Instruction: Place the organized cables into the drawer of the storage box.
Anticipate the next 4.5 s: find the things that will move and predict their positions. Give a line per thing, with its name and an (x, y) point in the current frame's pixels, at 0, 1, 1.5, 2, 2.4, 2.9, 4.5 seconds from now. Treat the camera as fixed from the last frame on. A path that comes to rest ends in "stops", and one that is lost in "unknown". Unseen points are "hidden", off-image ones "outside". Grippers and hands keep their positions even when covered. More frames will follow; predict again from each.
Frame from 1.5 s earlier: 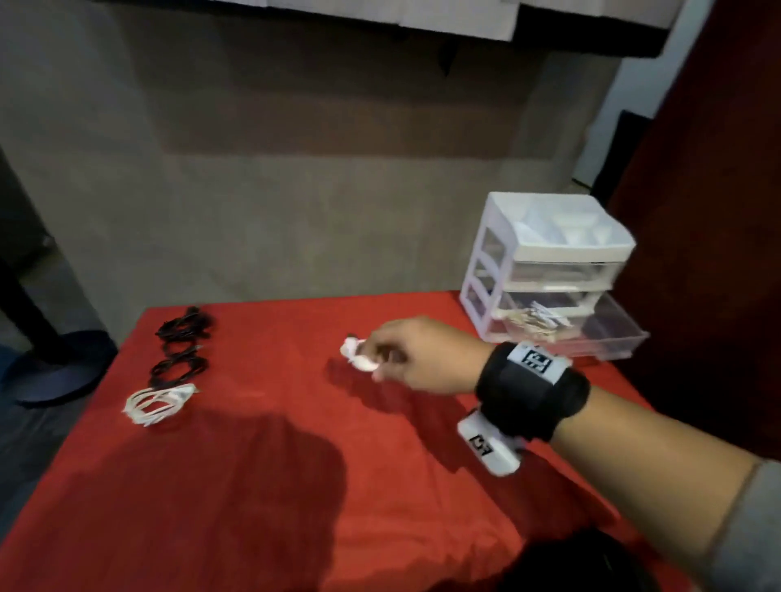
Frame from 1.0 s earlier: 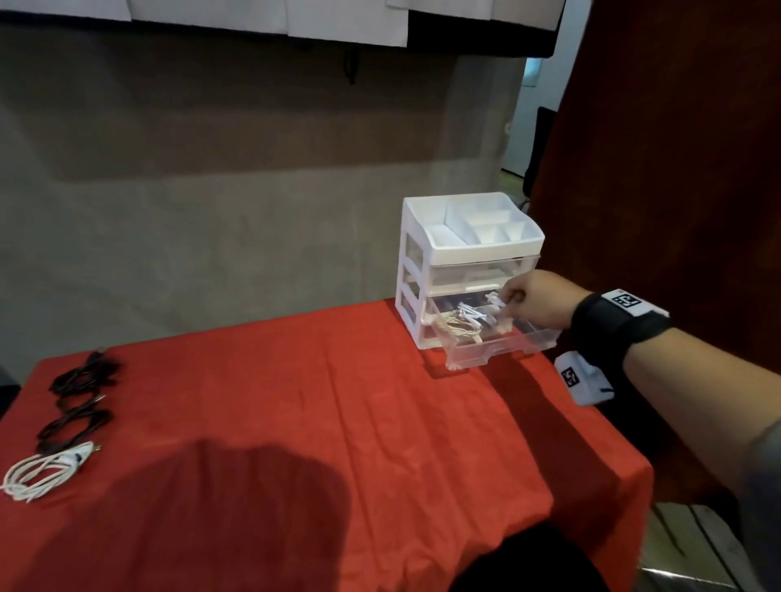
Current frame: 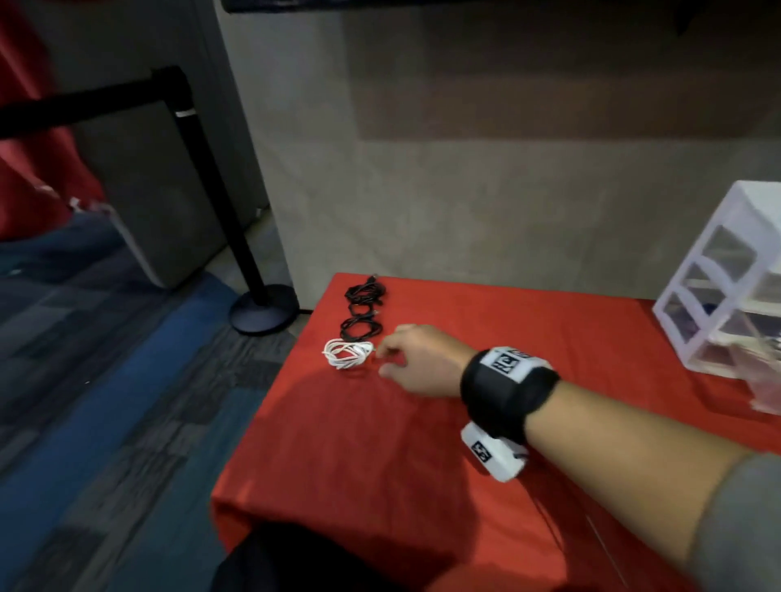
white looped cable: (348, 354) hidden hidden outside outside hidden hidden
clear plastic drawer: (760, 366) (760, 366) (760, 366) (760, 366) outside (765, 336) (737, 319)

